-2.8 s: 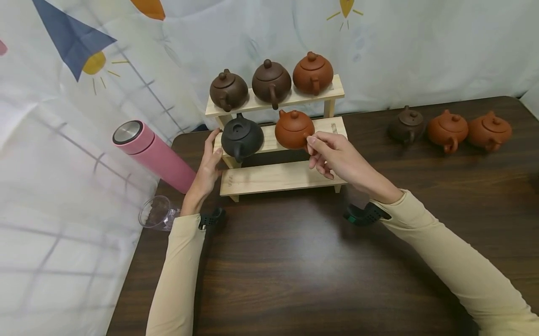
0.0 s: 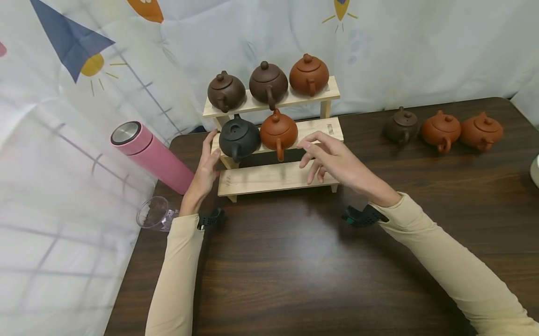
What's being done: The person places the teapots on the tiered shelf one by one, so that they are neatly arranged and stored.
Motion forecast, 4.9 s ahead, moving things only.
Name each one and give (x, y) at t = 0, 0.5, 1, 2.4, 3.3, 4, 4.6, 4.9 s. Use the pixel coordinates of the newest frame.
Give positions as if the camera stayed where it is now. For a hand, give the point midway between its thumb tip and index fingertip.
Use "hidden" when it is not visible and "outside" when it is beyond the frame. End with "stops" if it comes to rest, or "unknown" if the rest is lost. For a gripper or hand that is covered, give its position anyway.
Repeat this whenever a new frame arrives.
dark brown clay teapot: (402, 126) (402, 126) (402, 126) (400, 125) (405, 114) (349, 118) (326, 123) (322, 124)
right hand: (295, 146) (388, 131) (414, 136) (393, 136) (408, 132) (362, 139) (334, 139) (328, 139)

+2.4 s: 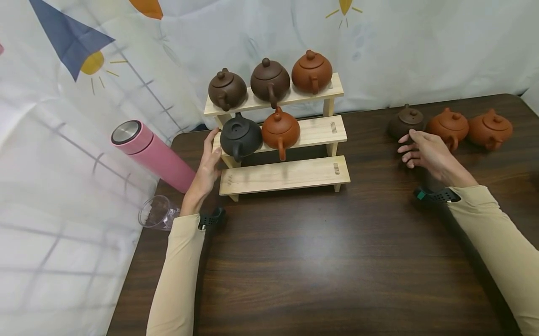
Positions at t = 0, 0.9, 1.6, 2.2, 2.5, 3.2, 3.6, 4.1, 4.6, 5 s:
dark brown clay teapot: (406, 124) (411, 112) (352, 117) (329, 122) (325, 123) (321, 124) stops
right hand: (398, 135) (414, 131) (366, 139) (337, 138) (331, 138) (313, 146) (314, 146) (356, 135) (450, 142) (455, 147)

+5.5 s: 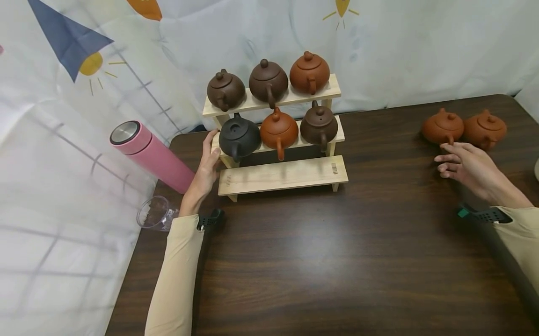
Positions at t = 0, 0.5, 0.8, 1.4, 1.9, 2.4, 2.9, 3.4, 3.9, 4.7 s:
red-orange clay teapot: (443, 128) (443, 128) (444, 126) (428, 110) (361, 118) (266, 180) (259, 180) (252, 177) (248, 176) (244, 176)
right hand: (439, 145) (437, 140) (441, 141) (431, 135) (382, 158) (287, 207) (268, 198) (253, 200) (235, 205) (231, 203)

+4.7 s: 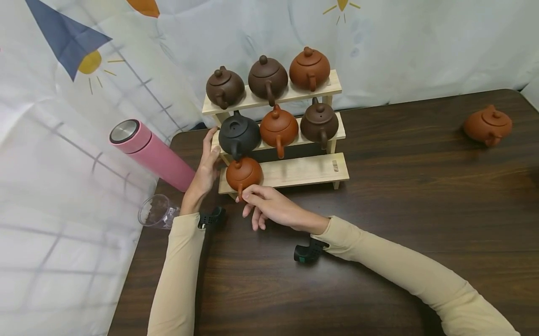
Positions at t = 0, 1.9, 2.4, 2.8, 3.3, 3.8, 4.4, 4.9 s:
red-orange clay teapot: (488, 125) (488, 125) (473, 121) (455, 115) (416, 104) (325, 179) (311, 175) (305, 167)

